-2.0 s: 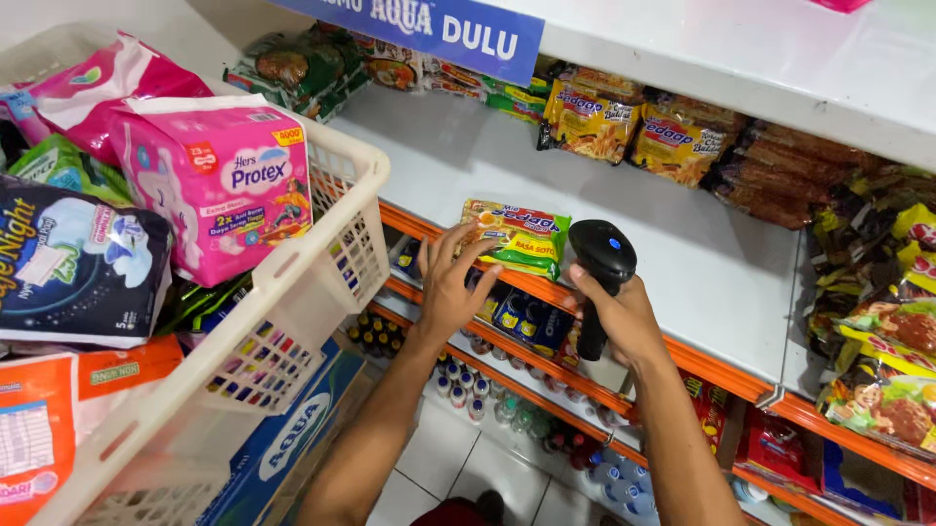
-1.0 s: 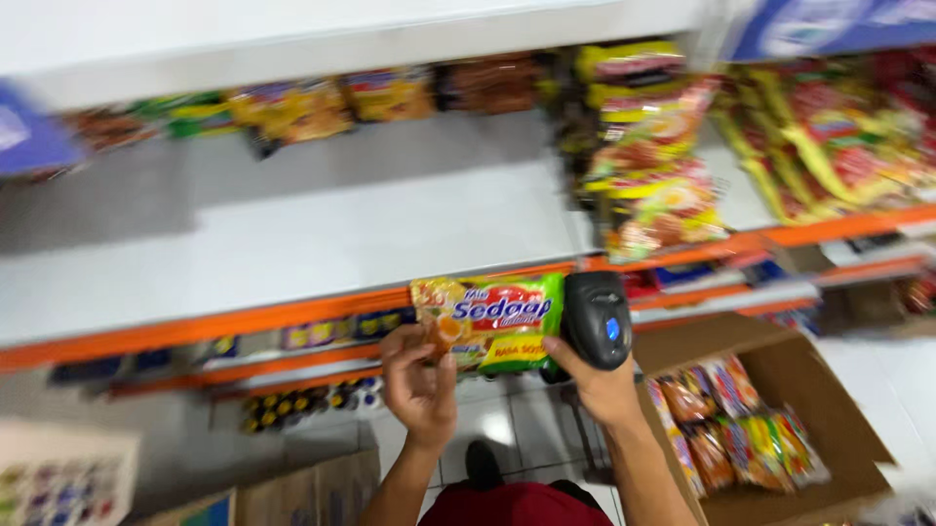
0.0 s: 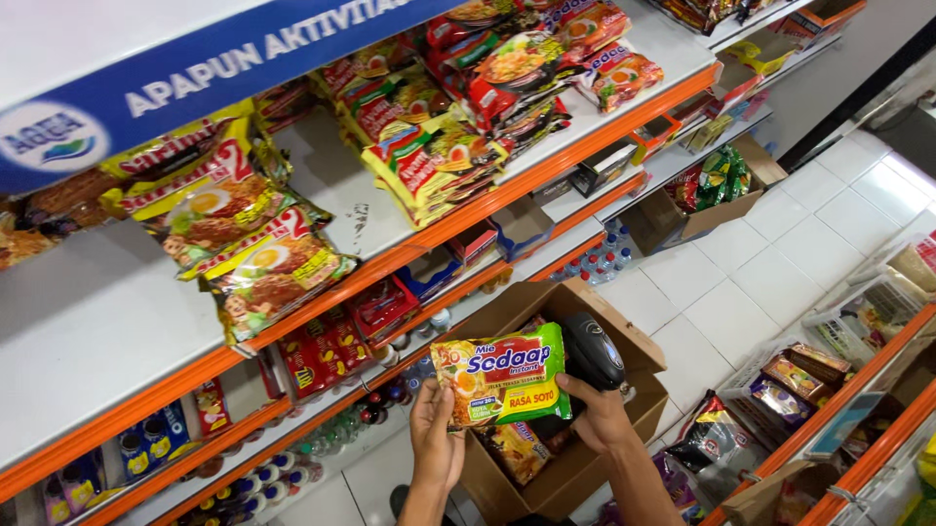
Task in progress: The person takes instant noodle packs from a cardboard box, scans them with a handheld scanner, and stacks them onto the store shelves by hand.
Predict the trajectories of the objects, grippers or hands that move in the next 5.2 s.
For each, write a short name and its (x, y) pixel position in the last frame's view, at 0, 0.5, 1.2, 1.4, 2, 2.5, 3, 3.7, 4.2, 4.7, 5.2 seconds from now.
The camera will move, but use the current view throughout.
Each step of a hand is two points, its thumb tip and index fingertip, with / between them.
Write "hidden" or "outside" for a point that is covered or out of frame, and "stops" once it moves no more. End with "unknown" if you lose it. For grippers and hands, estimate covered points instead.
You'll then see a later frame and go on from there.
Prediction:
black handheld barcode scanner: (591, 355) (655, 320) (708, 261) (735, 251) (801, 15) (735, 37) (686, 26) (713, 79) (620, 309) (619, 332) (622, 320)
green Mie Sedaap Soto noodle pack: (502, 377) (583, 335) (658, 262) (678, 246) (760, 13) outside outside outside hidden hidden hidden
left hand: (448, 391)/(450, 385) (514, 357)/(520, 343) (600, 293)/(596, 300) (617, 277)/(609, 288) (705, 80)/(701, 39) (684, 64)/(672, 33) (689, 65)/(677, 32) (664, 160)/(663, 156) (606, 379)/(601, 377) (593, 382)/(565, 382) (589, 368)/(549, 355)
right hand: (559, 379)/(561, 346) (627, 346)/(629, 311) (682, 286)/(681, 264) (704, 267)/(707, 248) (774, 23)/(784, 20) (741, 52)/(750, 11) (697, 46)/(685, 10) (709, 102)/(706, 88) (628, 328)/(622, 328) (624, 348)/(618, 348) (618, 340)/(618, 343)

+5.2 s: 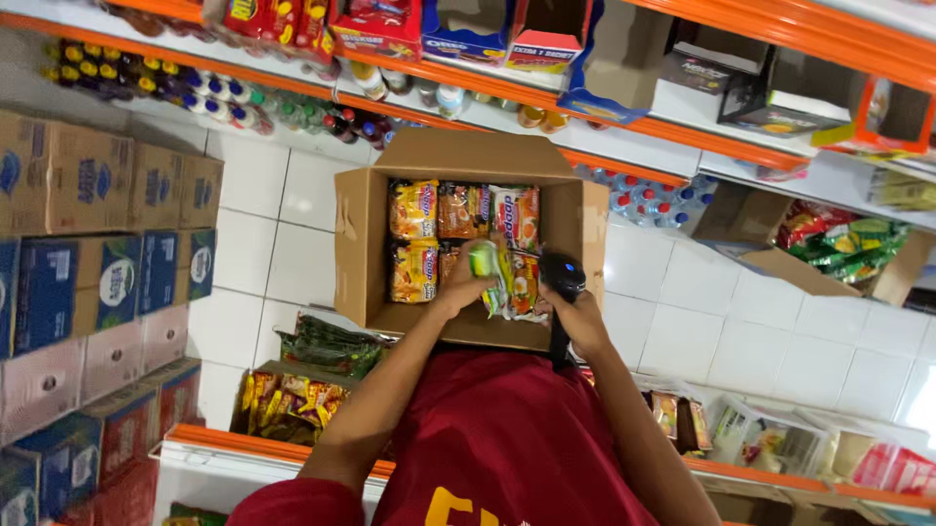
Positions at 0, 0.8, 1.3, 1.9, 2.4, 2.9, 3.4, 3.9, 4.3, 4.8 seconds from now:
black handheld barcode scanner: (562, 279) (634, 249) (642, 252) (646, 273) (583, 313) (573, 320) (557, 322) (625, 247) (756, 277) outside
green Mie Sedaap Soto noodle pack: (487, 270) (530, 237) (515, 220) (501, 219) (480, 203) (472, 205) (459, 208) (507, 246) (598, 249) outside
left hand: (496, 284)/(480, 242) (499, 253)/(505, 232) (507, 253)/(501, 228) (512, 255)/(497, 228) (495, 244)/(476, 210) (486, 246)/(467, 216) (469, 249)/(450, 215) (509, 294)/(497, 245) (605, 275)/(581, 237) outside
right hand: (538, 290)/(538, 291) (582, 278)/(605, 249) (574, 279)/(605, 248) (591, 291)/(602, 270) (550, 343)/(550, 328) (537, 350)/(539, 336) (519, 345)/(523, 324) (570, 268)/(591, 237) (691, 273)/(710, 264) outside

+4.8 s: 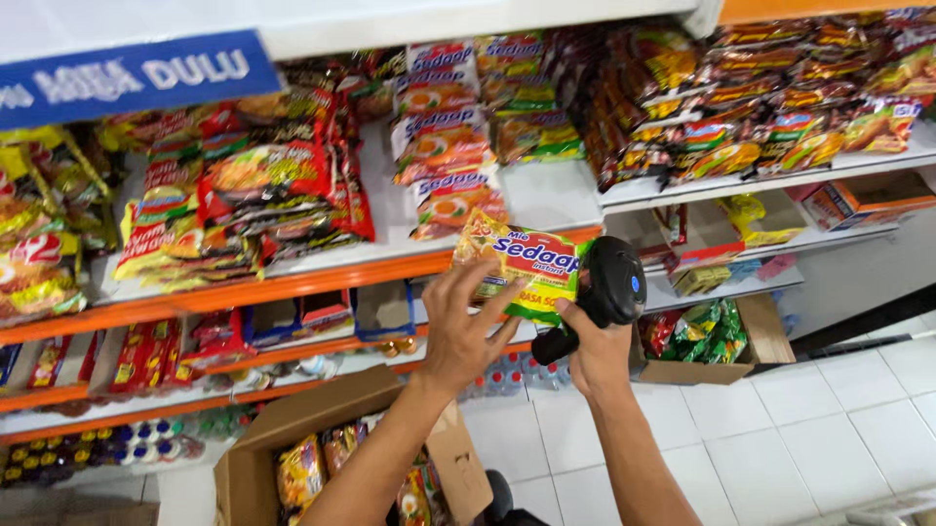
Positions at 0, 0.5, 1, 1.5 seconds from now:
black handheld barcode scanner: (608, 285) (634, 216) (579, 233) (546, 220)
green Mie Sedaap Soto noodle pack: (524, 267) (569, 211) (574, 194) (584, 192)
left hand: (515, 316)/(521, 282) (562, 244)/(564, 219) (510, 250)/(505, 223) (500, 253)/(499, 224)
right hand: (560, 305)/(588, 270) (602, 229)/(620, 221) (580, 255)/(601, 215) (552, 243)/(563, 209)

